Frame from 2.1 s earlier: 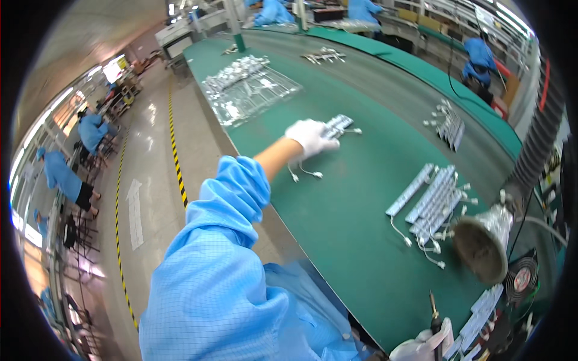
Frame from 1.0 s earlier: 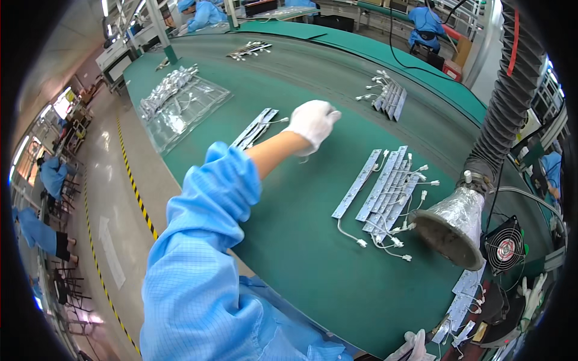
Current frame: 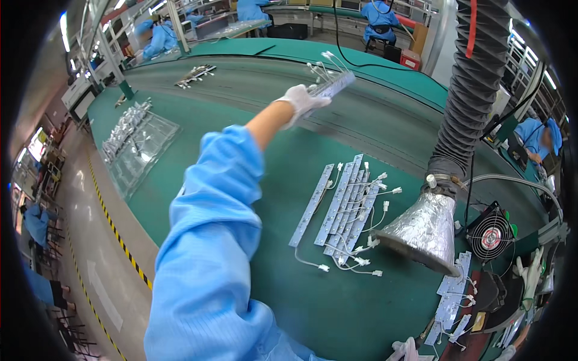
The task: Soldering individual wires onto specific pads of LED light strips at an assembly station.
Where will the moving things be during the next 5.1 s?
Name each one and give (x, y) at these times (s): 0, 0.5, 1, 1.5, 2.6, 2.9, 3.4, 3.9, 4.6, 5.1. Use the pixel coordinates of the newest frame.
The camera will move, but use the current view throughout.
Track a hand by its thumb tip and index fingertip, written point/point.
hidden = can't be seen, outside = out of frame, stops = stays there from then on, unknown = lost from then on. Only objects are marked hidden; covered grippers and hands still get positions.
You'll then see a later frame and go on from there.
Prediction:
soldering iron: hidden outside (403, 353) (392, 342) (390, 342) (392, 342) (396, 340) (401, 339) (392, 345) (417, 352)
bundle of wired LED strips: (325, 90) (237, 244) (262, 220) (264, 197) (287, 189) (308, 200) (314, 206) stops
LED strip with white wires: hidden hidden hidden hidden hidden hidden (297, 194) (299, 191) (269, 174) (343, 302)
LED strip with white wires: (312, 205) (312, 205) (312, 205) (312, 205) (316, 187) (325, 197) (327, 205) (327, 205) (327, 205) hidden
left hand: (326, 105)/(309, 99) (201, 231)/(229, 211) (265, 189)/(268, 160) (284, 249)/(281, 219) (284, 235)/(293, 213) (319, 241)/(323, 212) (292, 228)/(275, 211) (304, 223)/(288, 218) (275, 188)/(264, 192) (317, 314)/(312, 306)
right hand: (400, 348)/(411, 341) (405, 341)/(413, 331) (402, 343)/(411, 334) (388, 335)/(395, 326) (383, 331)/(395, 323) (386, 329)/(395, 321) (391, 329)/(401, 315) (395, 329)/(404, 316) (387, 334)/(398, 321) (414, 345)/(429, 334)

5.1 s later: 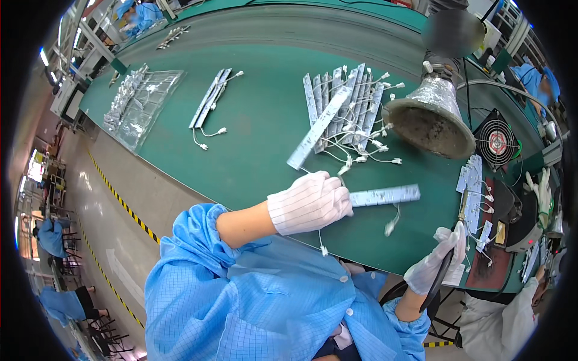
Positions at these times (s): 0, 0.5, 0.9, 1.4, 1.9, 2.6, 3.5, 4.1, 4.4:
soldering iron: (452, 248) (442, 233) (441, 230) (437, 230) (461, 237) (439, 224) (403, 229) (402, 233) (401, 234)
LED strip with white wires: (368, 198) (370, 202) (369, 202) (369, 202) (391, 232) (373, 187) stops
LED strip with white wires: (320, 127) (320, 127) (313, 98) (304, 120) stops
left hand: (345, 213)/(339, 204) (356, 200)/(350, 175) (308, 131)/(300, 115) (326, 154)/(321, 152) (373, 241)/(367, 234) (366, 202)/(354, 204) (369, 201)/(358, 194) (369, 198)/(357, 203) (367, 199)/(357, 203)
right hand: (447, 239)/(459, 227) (436, 227)/(450, 216) (434, 222)/(444, 212) (430, 219)/(440, 211) (459, 242)/(471, 225) (439, 222)/(441, 210) (410, 228)/(411, 216) (408, 233)/(408, 222) (405, 233)/(406, 223)

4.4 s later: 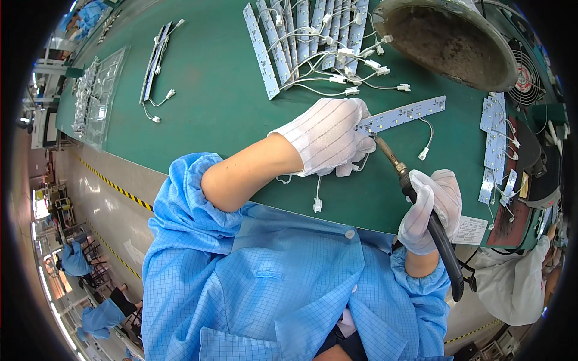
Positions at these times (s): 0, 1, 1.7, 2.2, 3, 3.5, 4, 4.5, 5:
soldering iron: (417, 197) (450, 195) (437, 199) (431, 198) (434, 202) (455, 196) (462, 192) (452, 200) (445, 198)
LED strip with white wires: (368, 125) (358, 142) (365, 144) (363, 143) (363, 141) (358, 133) (345, 148) (347, 168) (347, 170)
left hand: (366, 142)/(353, 148) (355, 170)/(330, 132) (385, 148)/(374, 134) (383, 147)/(372, 132) (387, 149)/(375, 130) (384, 145)/(352, 117) (378, 160)/(360, 108) (395, 142)/(383, 125) (393, 148)/(385, 128)
right hand: (423, 195)/(425, 182) (451, 192)/(457, 179) (443, 205)/(453, 184) (438, 200)/(442, 182) (441, 202)/(447, 184) (461, 192)/(468, 177) (468, 190)/(478, 177) (457, 202)/(468, 187) (450, 199)/(456, 187)

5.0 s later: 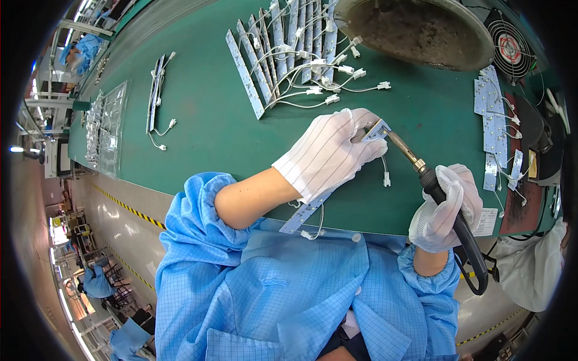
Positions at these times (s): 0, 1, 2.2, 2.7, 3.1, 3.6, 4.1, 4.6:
soldering iron: (437, 191) (436, 190) (452, 176) (447, 174) (452, 175) (459, 173) (467, 169) (430, 198)
LED strip with white wires: (336, 177) (335, 174) (159, 96) (145, 98) stops
LED strip with white wires: (245, 74) (245, 74) (245, 74) (245, 74) (244, 71) (139, 81) (366, 146) (366, 143)
left hand: (379, 148)/(371, 129) (379, 144)/(368, 125) (160, 118)/(170, 100) (133, 93)/(135, 95) (271, 85)/(239, 74) (166, 80)/(173, 61) (375, 154)/(370, 145) (366, 154)/(364, 139)
right hand: (443, 192)/(447, 178) (443, 190)/(450, 175) (458, 173)/(461, 158) (452, 170)/(450, 144) (454, 163)/(449, 143) (465, 168)/(464, 143) (469, 165)/(478, 155) (442, 206)/(447, 181)

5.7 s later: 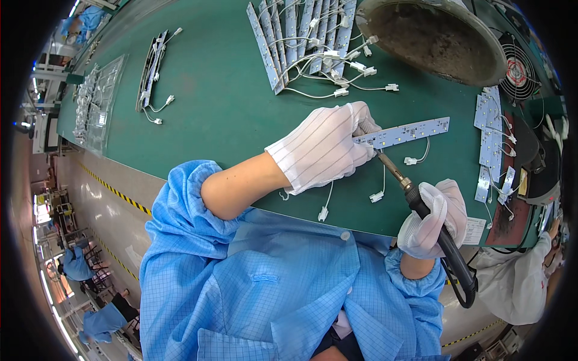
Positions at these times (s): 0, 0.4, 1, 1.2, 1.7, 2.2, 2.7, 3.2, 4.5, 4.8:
soldering iron: (423, 209) (438, 209) (434, 205) (430, 204) (425, 205) (427, 205) (434, 205) (431, 205) (441, 202) (439, 203)
LED strip with white wires: (372, 141) (364, 149) (361, 154) (360, 154) (358, 153) (357, 154) (359, 151) (358, 151) (332, 174) (331, 174)
left hand: (370, 150)/(360, 135) (362, 162)/(342, 147) (377, 158)/(366, 141) (376, 160)/(366, 143) (374, 157)/(364, 146) (374, 157)/(366, 151) (371, 158)/(368, 153) (371, 161)/(369, 149) (383, 158)/(380, 144) (381, 156)/(378, 148)
right hand: (427, 206)/(432, 198) (444, 210)/(443, 196) (442, 209)/(450, 192) (437, 207)/(440, 187) (430, 208)/(437, 189) (424, 198)/(443, 191) (446, 210)/(449, 191) (442, 208)/(445, 191) (449, 205)/(455, 190) (449, 212)/(449, 190)

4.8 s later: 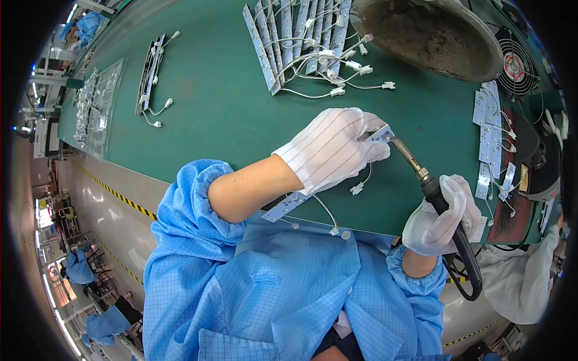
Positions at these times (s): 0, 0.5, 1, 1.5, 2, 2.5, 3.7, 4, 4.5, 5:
soldering iron: (438, 200) (443, 202) (438, 200) (439, 201) (455, 192) (445, 186) (465, 182) (475, 181) (429, 198) (423, 194)
LED strip with white wires: (328, 173) (327, 172) (328, 170) (328, 171) (302, 171) (146, 79) (140, 81) stops
LED strip with white wires: (259, 50) (259, 50) (259, 50) (259, 50) (259, 50) (259, 50) (220, 89) (366, 155) (372, 133) (371, 133)
left hand: (379, 155)/(376, 146) (380, 156)/(377, 144) (381, 148)/(374, 133) (380, 152)/(371, 130) (292, 192)/(303, 155) (145, 78)/(143, 79) (230, 155)/(254, 103) (359, 172)/(358, 150) (367, 145)/(367, 121) (364, 146)/(365, 124)
right hand: (449, 209)/(448, 187) (458, 202)/(452, 186) (450, 208)/(452, 187) (441, 199)/(449, 187) (457, 186)/(463, 168) (447, 175)/(462, 168) (463, 175)/(476, 159) (476, 176)/(482, 161) (424, 191)/(446, 181) (434, 200)/(434, 178)

